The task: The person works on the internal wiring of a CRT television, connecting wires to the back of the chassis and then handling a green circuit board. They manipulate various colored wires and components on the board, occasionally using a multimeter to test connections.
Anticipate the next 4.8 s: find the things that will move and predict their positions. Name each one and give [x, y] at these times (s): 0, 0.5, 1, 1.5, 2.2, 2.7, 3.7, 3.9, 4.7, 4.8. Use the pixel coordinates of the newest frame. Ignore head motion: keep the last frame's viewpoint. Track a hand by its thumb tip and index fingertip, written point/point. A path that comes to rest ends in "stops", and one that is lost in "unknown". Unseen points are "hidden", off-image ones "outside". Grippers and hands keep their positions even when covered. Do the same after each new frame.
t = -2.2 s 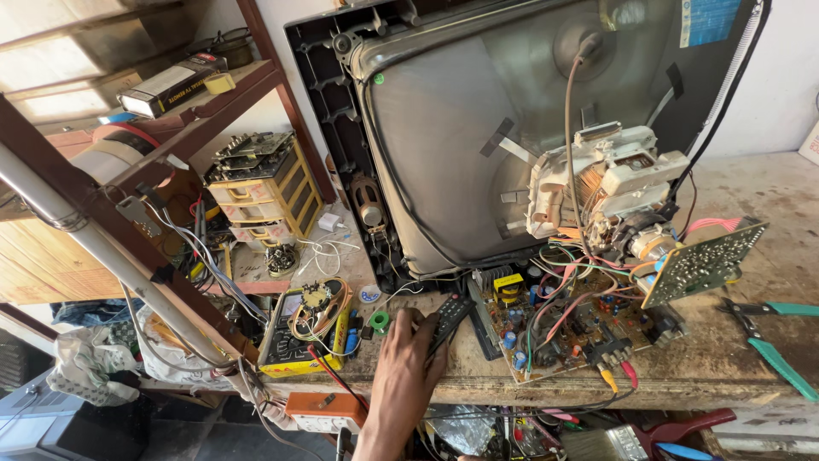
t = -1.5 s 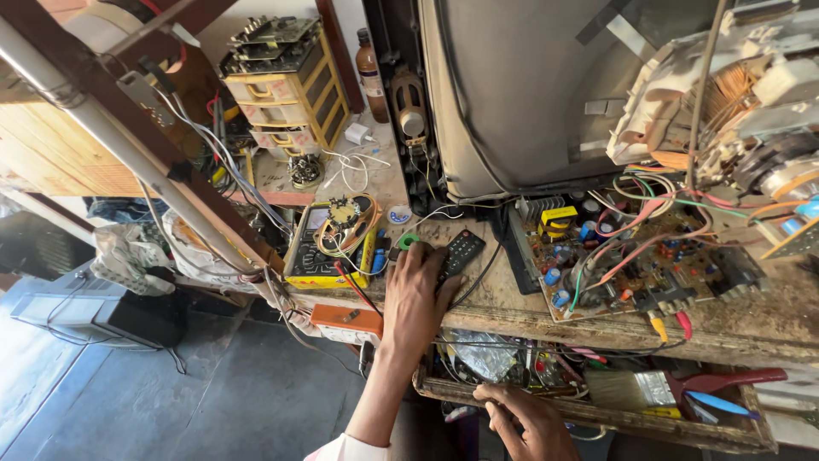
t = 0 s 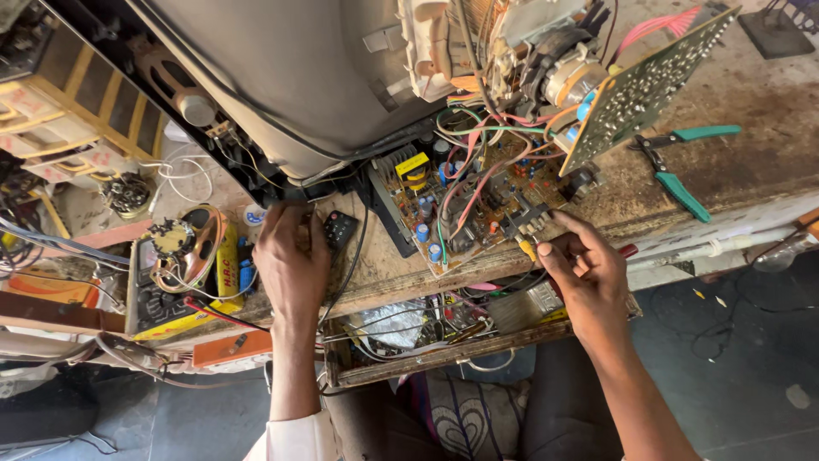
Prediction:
black remote control: [331, 239] [335, 236] [318, 265] stops
left hand: [310, 216]/[307, 213] [313, 215]/[309, 212] [292, 203]/[274, 188] [231, 136]/[159, 87] [247, 141]/[165, 77] [234, 140]/[166, 76] [238, 146]/[162, 73] [238, 154]/[169, 78] [241, 149]/[171, 86] [231, 154]/[170, 105]
right hand: [543, 250]/[553, 215] [542, 245]/[551, 216] [537, 240]/[551, 214] [542, 236]/[553, 213] [537, 240]/[548, 216] [537, 240]/[546, 216] [555, 242]/[562, 210] [550, 243]/[558, 210] [545, 223]/[544, 217] [543, 220]/[546, 214]

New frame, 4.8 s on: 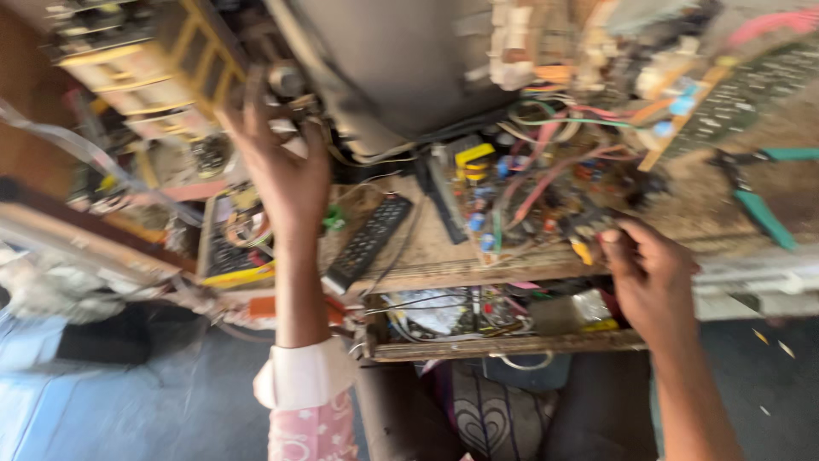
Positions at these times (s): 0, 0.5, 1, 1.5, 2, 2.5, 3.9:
thin white speaker wire: [239, 237] [239, 237] [246, 231] [318, 185] [329, 201] [332, 206] [331, 199]
left hand: [303, 129]/[258, 76] [386, 194]/[385, 186] [311, 155]/[319, 154] [296, 128]/[300, 124] stops
right hand: [607, 233]/[610, 227] [485, 275]/[482, 256] [375, 208]/[378, 187] [323, 141]/[323, 123] [328, 136]/[326, 117] [323, 136]/[324, 116] [320, 136]/[324, 120]

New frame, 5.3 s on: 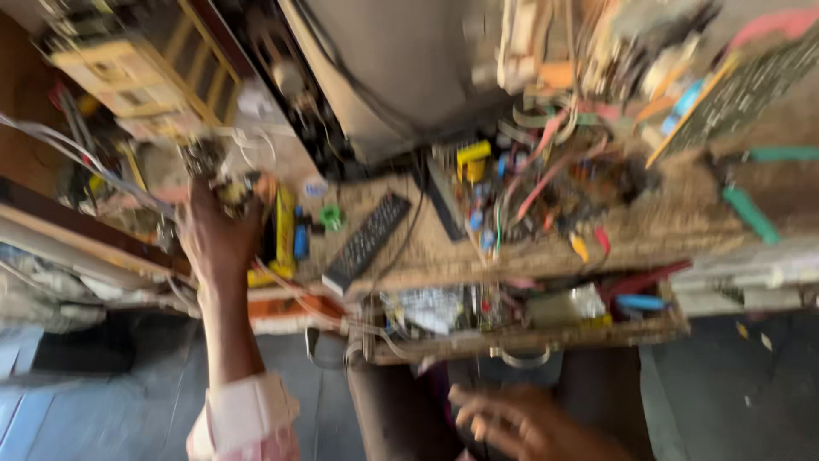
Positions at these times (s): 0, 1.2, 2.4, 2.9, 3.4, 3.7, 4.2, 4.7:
black remote control: [367, 242] [367, 242] [320, 194] [328, 204] stops
large main circuit board: [544, 192] [544, 192] [544, 192] [544, 192] [618, 208] [615, 210] [585, 220] [511, 220]
open CRT television: [442, 70] [442, 70] [435, 14] [527, 29] stops
left hand: [264, 195]/[214, 174] [271, 350]/[253, 347] [338, 205]/[314, 188] [550, 267]/[559, 248] [588, 165]/[609, 136] [580, 173]/[597, 144] [584, 174]/[602, 142] [573, 185]/[589, 155]
right hand: [480, 422]/[460, 389] [717, 137]/[717, 123] outside [797, 16]/[777, 33] [610, 156]/[613, 145] [620, 149]/[622, 141] stops

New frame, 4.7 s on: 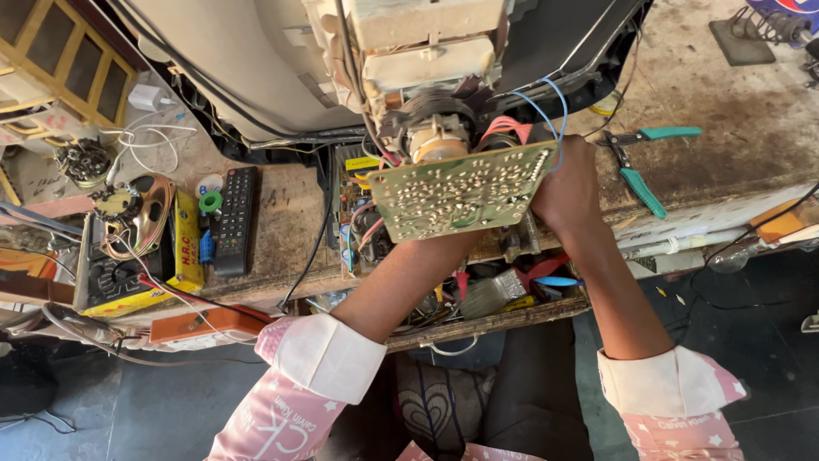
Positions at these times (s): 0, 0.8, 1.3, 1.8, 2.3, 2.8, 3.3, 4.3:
large main circuit board: [416, 237] [406, 224] [414, 220] [428, 212] [414, 220] [425, 228] [433, 247] [432, 310]
left hand: [490, 195]/[502, 167] [495, 231]/[510, 201] [418, 356]/[450, 324] [342, 318]/[346, 303] [319, 244]/[305, 221] [340, 257]/[338, 276] [338, 278]/[335, 294] [335, 359]/[332, 375]
right hand: [520, 163]/[527, 156] [527, 159]/[530, 156] [499, 179]/[496, 158] [485, 190]/[494, 188] [478, 210]/[490, 176] [547, 192]/[544, 177] [528, 204]/[531, 196] [442, 212]/[440, 188]

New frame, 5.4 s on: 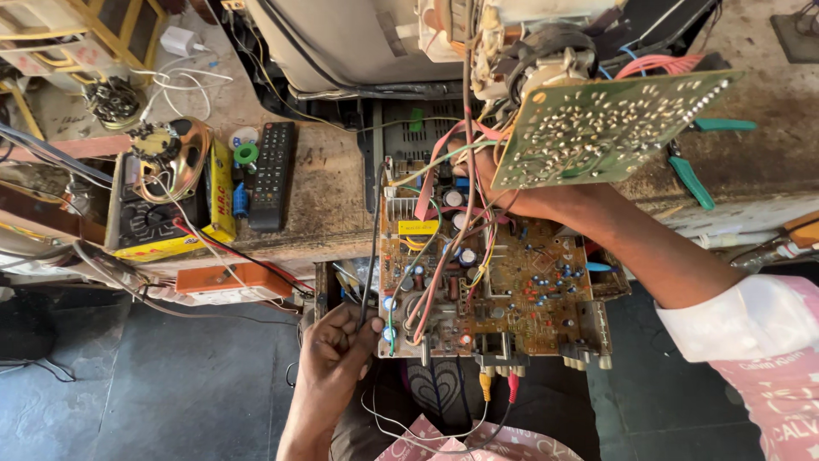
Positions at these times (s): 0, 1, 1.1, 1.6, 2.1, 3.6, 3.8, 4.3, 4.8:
large main circuit board: [486, 275] [479, 276] [483, 276] [486, 274] [487, 273] [485, 278] [488, 280] [487, 270] [497, 342]
left hand: [380, 322]/[376, 339] [378, 322]/[380, 331] [380, 322]/[380, 334] [383, 324]/[377, 340] [383, 326]/[385, 333] [381, 327]/[385, 331] [374, 315]/[378, 306] [375, 291]/[384, 267] [361, 359]/[363, 339]
right hand: [499, 130]/[473, 118] [506, 131]/[476, 130] [507, 127]/[473, 131] [501, 132]/[475, 134] [502, 121]/[484, 114] [647, 155]/[650, 134] [632, 168]/[624, 154] [589, 249]/[589, 239] [610, 327]/[614, 309]

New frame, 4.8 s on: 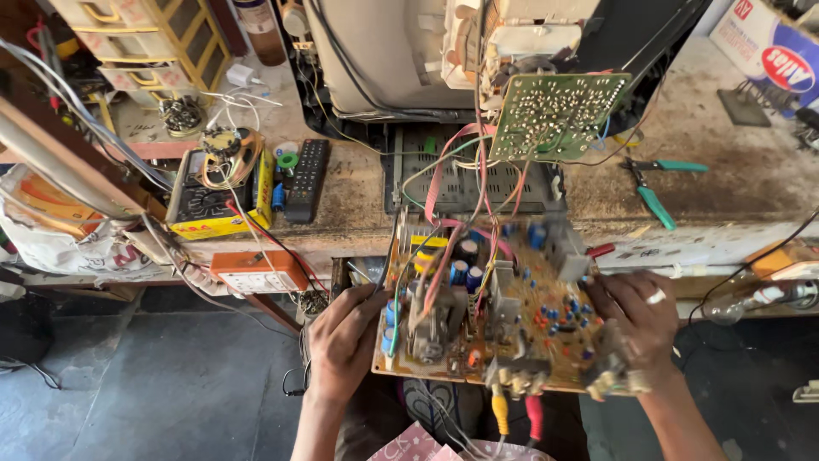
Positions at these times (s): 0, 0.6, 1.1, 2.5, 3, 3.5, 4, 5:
large main circuit board: [493, 305] [443, 284] [440, 244] [445, 249] [434, 260] [449, 252] [450, 246] [445, 244]
wooden tool drawer: [361, 275] hidden hidden [350, 307] [348, 350] [356, 365] stops
left hand: [378, 314]/[383, 291] [337, 257]/[324, 243] [353, 213]/[348, 198] [463, 349]/[458, 328] [460, 375]/[455, 357] [399, 343]/[338, 297] [391, 341]/[334, 272] [375, 323]/[323, 238]
right hand: [588, 301]/[590, 283] [527, 335]/[530, 343] [522, 287]/[522, 301] [528, 285]/[521, 297] [522, 292]/[517, 304] [528, 295]/[521, 304] [529, 306]/[520, 308] [523, 308]/[514, 313]

